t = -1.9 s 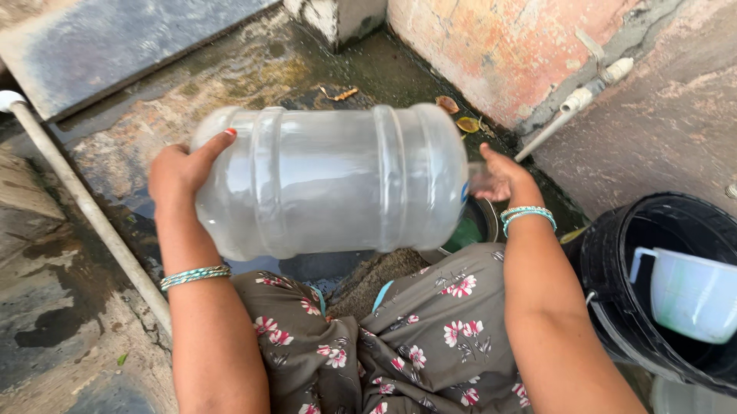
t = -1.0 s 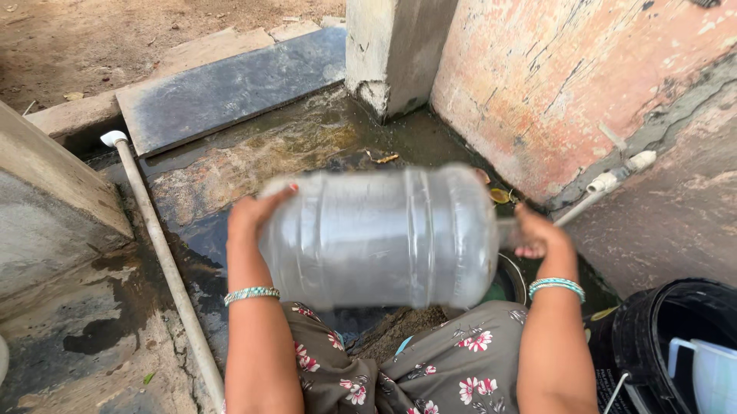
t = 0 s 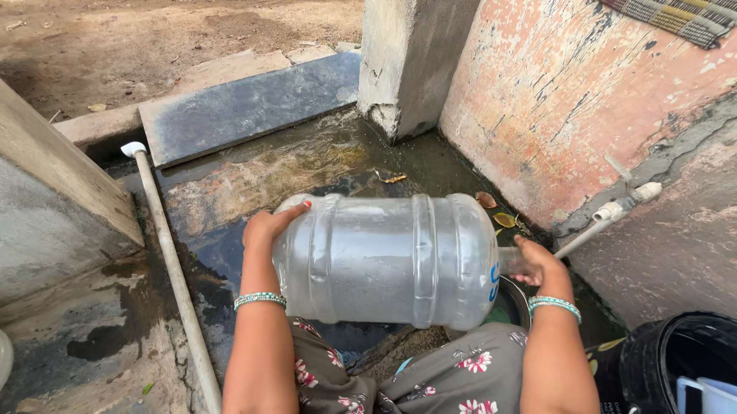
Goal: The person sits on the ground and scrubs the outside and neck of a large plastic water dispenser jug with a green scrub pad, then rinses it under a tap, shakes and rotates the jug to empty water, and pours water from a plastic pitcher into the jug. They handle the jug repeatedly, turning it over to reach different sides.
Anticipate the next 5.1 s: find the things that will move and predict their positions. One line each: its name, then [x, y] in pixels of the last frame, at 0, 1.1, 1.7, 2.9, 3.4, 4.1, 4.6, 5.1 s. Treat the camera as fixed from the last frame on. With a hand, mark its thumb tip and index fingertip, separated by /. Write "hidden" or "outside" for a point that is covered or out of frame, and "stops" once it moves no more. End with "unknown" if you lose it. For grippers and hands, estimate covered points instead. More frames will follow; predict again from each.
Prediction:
large clear plastic water jug: [386, 260] [384, 247] [394, 180] [374, 255] [417, 147] [381, 222] [403, 168] [398, 185]
left hand: [307, 202]/[267, 216] [305, 195]/[265, 207] [272, 177]/[249, 161] [289, 200]/[251, 210] [222, 266]/[167, 173] [281, 192]/[260, 190] [267, 198]/[224, 148] [264, 197]/[243, 170]
right hand: [517, 228]/[508, 255] [516, 221]/[504, 247] [577, 193]/[546, 200] [508, 227]/[502, 250] [659, 214]/[623, 192] [543, 204]/[523, 218] [603, 200]/[558, 201] [598, 201]/[559, 204]

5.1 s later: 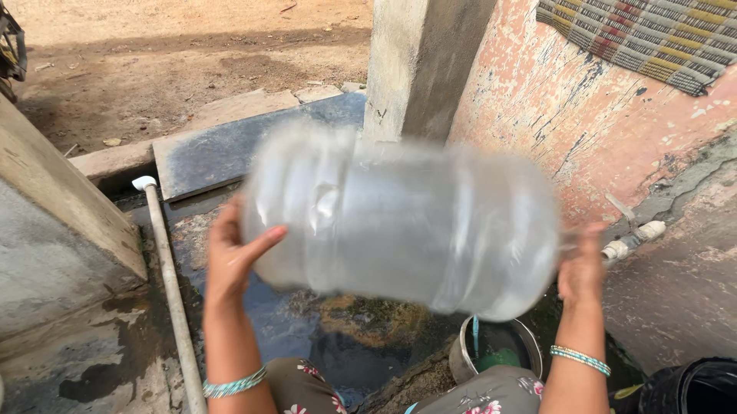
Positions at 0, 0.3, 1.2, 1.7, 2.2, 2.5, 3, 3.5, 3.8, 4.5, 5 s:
large clear plastic water jug: [401, 222] [392, 191] [411, 191] [389, 283] [399, 215] [386, 286] [421, 193] [368, 275] [359, 277] [366, 261] [359, 226]
left hand: [271, 235]/[251, 208] [238, 289]/[162, 222] [225, 281]/[183, 220] [298, 231]/[267, 241] [258, 239]/[225, 199] [303, 234]/[266, 246] [242, 256]/[207, 192] [285, 232]/[268, 239] [280, 236]/[261, 249] [273, 228]/[255, 241] [241, 201]/[228, 208]
right hand: [599, 237]/[561, 240] [615, 223]/[582, 204] [636, 237]/[602, 217] [527, 249]/[518, 269] [594, 236]/[579, 222] [520, 259]/[512, 276] [652, 235]/[622, 225] [524, 285]/[515, 301] [512, 289]/[495, 302] [534, 258]/[523, 286] [571, 210]/[534, 237]

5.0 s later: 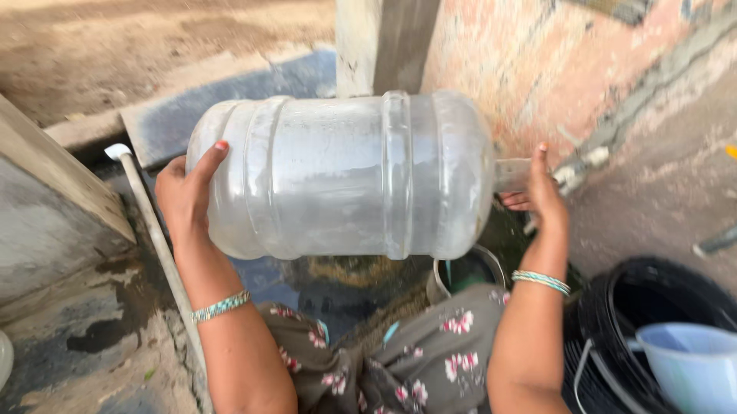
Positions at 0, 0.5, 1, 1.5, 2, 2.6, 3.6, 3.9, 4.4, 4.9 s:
large clear plastic water jug: [341, 177] [354, 216] [376, 131] [363, 194] [357, 150] [363, 243] [366, 238] [390, 155] [366, 214] [409, 130]
left hand: [221, 154]/[208, 164] [261, 182]/[229, 193] [200, 179]/[192, 139] [267, 176]/[235, 177] [161, 189]/[166, 158] [276, 194]/[241, 213] [278, 197]/[241, 215] [147, 191]/[176, 163] [263, 185]/[228, 196] [192, 197]/[177, 140]
right hand: [544, 151]/[510, 181] [481, 190]/[471, 208] [579, 155]/[555, 151] [515, 181]/[501, 196] [566, 167]/[540, 165] [488, 197]/[475, 221] [496, 194]/[487, 219] [615, 161]/[592, 161] [529, 179]/[512, 193] [639, 169]/[606, 162]

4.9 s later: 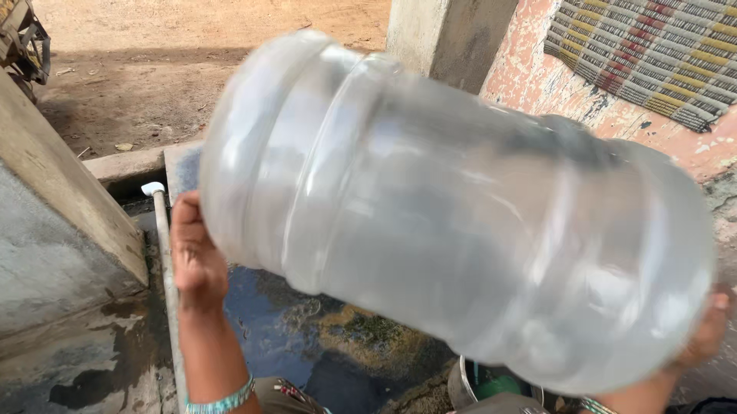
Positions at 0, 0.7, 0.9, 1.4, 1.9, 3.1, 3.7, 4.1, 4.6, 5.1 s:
large clear plastic water jug: [451, 215] [388, 297] [413, 221] [384, 263] [429, 209] [421, 233] [392, 256] [408, 235] [381, 303] [400, 250]
left hand: [225, 265]/[220, 202] [301, 241]/[270, 253] [211, 279]/[209, 210] [280, 235]/[249, 227] [219, 265]/[215, 203] [267, 272]/[225, 216] [284, 240]/[257, 219] [239, 313]/[193, 228] [301, 258]/[267, 266] [250, 293]/[215, 224]
right hand: [704, 284]/[663, 268] [530, 281]/[519, 302] [648, 271]/[605, 255] [551, 266]/[531, 275] [663, 243]/[628, 242] [658, 277]/[627, 262] [558, 259]/[545, 262] [596, 270]/[571, 253] [522, 276]/[508, 293] [585, 267]/[566, 263]

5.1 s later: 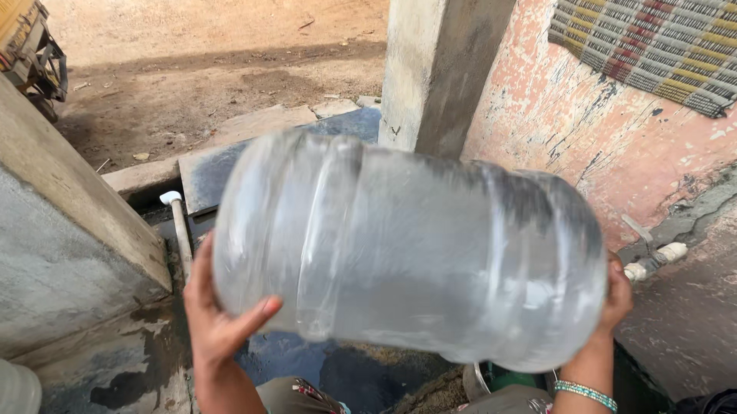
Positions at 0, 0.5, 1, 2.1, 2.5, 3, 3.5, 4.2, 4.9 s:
large clear plastic water jug: [409, 250] [385, 295] [416, 239] [416, 261] [404, 283] [416, 236] [412, 244] [399, 302] [395, 303]
left hand: [265, 300]/[229, 235] [300, 257]/[270, 254] [252, 362]/[154, 275] [275, 273]/[254, 234] [313, 249]/[282, 238] [292, 285]/[244, 230] [247, 249]/[257, 231] [299, 257]/[276, 271] [305, 265]/[272, 273]
right hand: [598, 257]/[579, 254] [540, 261]/[528, 282] [601, 265]/[565, 249] [615, 257]/[591, 258] [575, 259]/[558, 272] [607, 260]/[568, 257] [602, 254]/[581, 255] [543, 264]/[535, 279] [528, 274]/[524, 294]

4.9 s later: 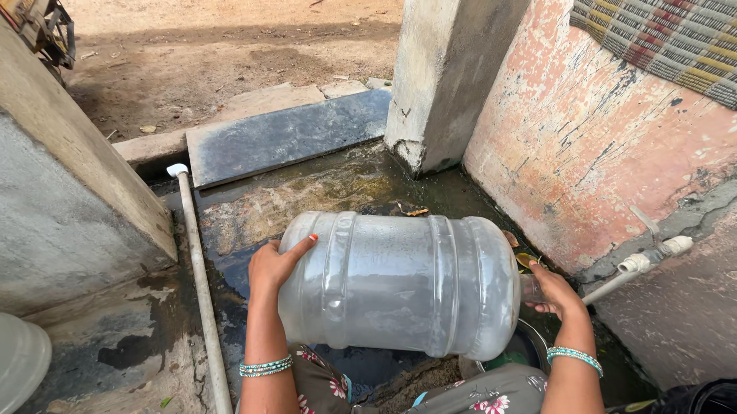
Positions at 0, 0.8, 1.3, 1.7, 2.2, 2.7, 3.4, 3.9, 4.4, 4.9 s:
large clear plastic water jug: [398, 284] [398, 284] [427, 226] [404, 284] [438, 200] [401, 275] [407, 222] [413, 283] [421, 293] [414, 292]
left hand: [312, 242]/[278, 248] [318, 240]/[287, 247] [300, 266]/[248, 196] [324, 227]/[290, 239] [257, 277]/[236, 200] [322, 224]/[289, 237] [282, 234]/[257, 205] [334, 235]/[306, 242] [351, 240]/[320, 244] [344, 241]/[314, 242]
right hand: [532, 262]/[526, 282] [526, 264]/[519, 282] [611, 240]/[582, 234] [543, 254]/[526, 276] [615, 225]/[594, 226] [532, 256]/[521, 271] [591, 240]/[566, 242] [554, 269]/[534, 290] [550, 287]/[535, 306] [550, 314]/[538, 312]

